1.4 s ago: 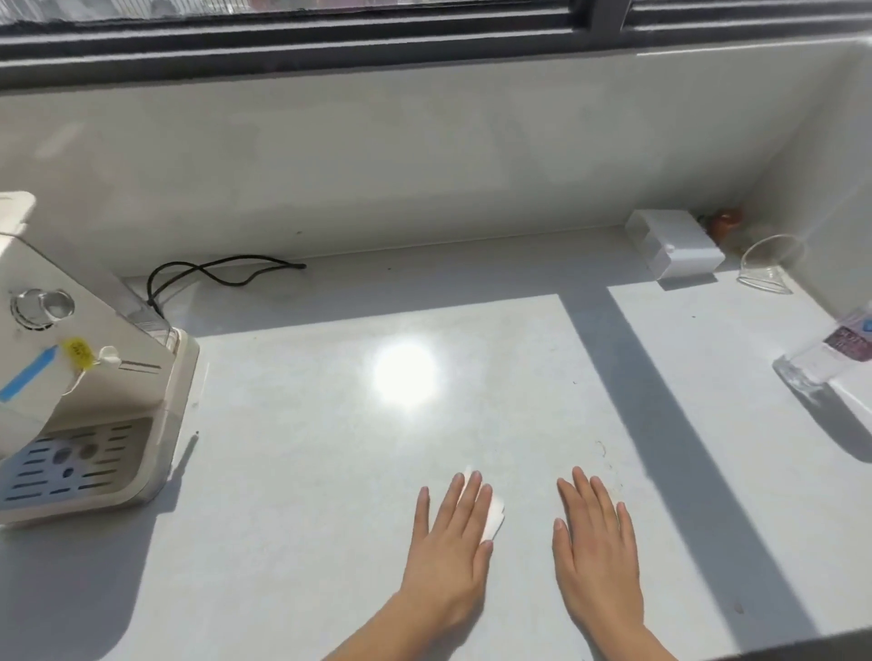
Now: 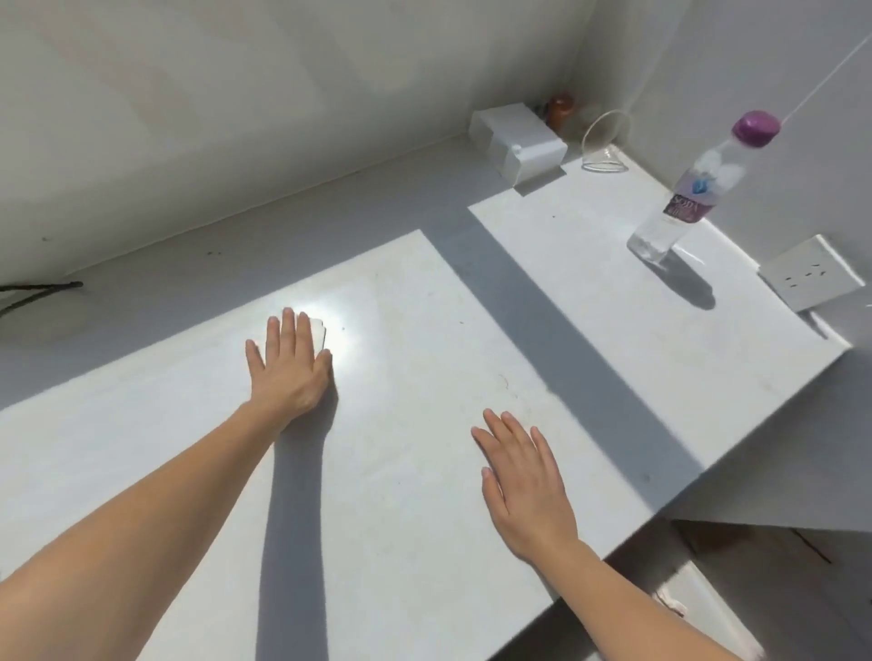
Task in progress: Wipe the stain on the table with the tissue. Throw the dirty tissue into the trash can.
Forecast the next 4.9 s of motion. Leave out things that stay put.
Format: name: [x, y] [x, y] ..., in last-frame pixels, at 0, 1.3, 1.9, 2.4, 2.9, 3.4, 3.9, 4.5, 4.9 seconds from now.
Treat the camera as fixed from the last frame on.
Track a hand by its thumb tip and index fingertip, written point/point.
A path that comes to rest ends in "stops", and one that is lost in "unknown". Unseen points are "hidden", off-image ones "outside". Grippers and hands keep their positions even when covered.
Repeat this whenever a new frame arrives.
white paper tissue: [311, 337] [420, 573] [514, 553] outside [300, 629] [574, 484] [661, 569] outside outside
left hand: [319, 348]/[298, 315] [446, 608]/[399, 550] [535, 601]/[511, 537] outside [339, 652]/[271, 618] [611, 518]/[579, 452] [668, 592]/[699, 574] [531, 628]/[597, 644] outside
right hand: [492, 466]/[478, 429] [519, 458]/[497, 434] [542, 495]/[512, 475] [396, 557]/[372, 536] [532, 507]/[515, 467] [700, 526]/[685, 484] [703, 561]/[674, 535] outside outside

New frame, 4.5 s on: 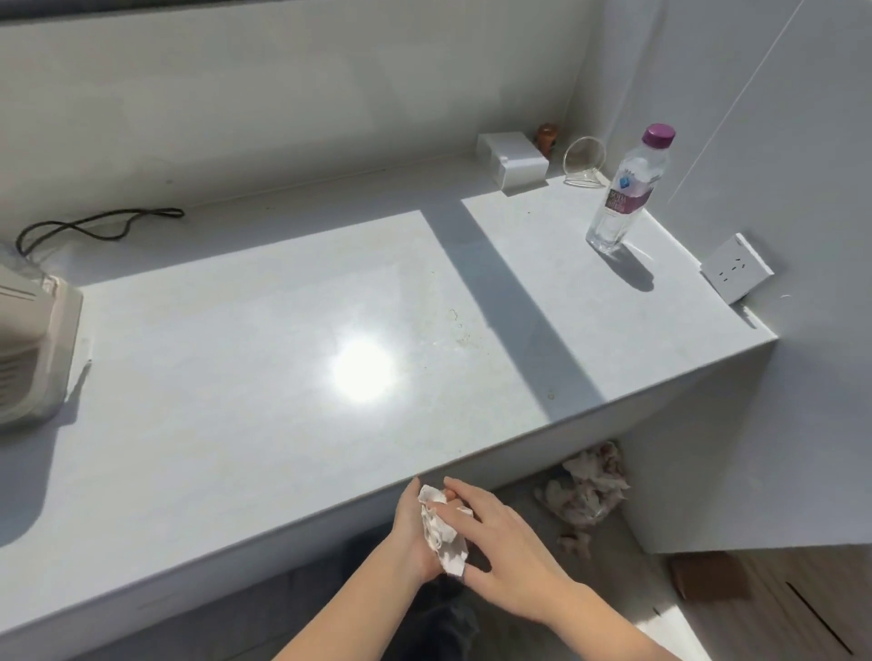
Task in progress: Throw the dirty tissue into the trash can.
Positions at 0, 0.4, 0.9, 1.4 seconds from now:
white paper tissue: [443, 529] [428, 560] [393, 591] [392, 544]
left hand: [425, 475]/[471, 492] [418, 562]/[436, 568] [392, 593]/[393, 603] [369, 608]/[349, 607]
right hand: [447, 558]/[424, 505] [442, 569]/[432, 573] [401, 599]/[407, 600] [405, 585]/[418, 576]

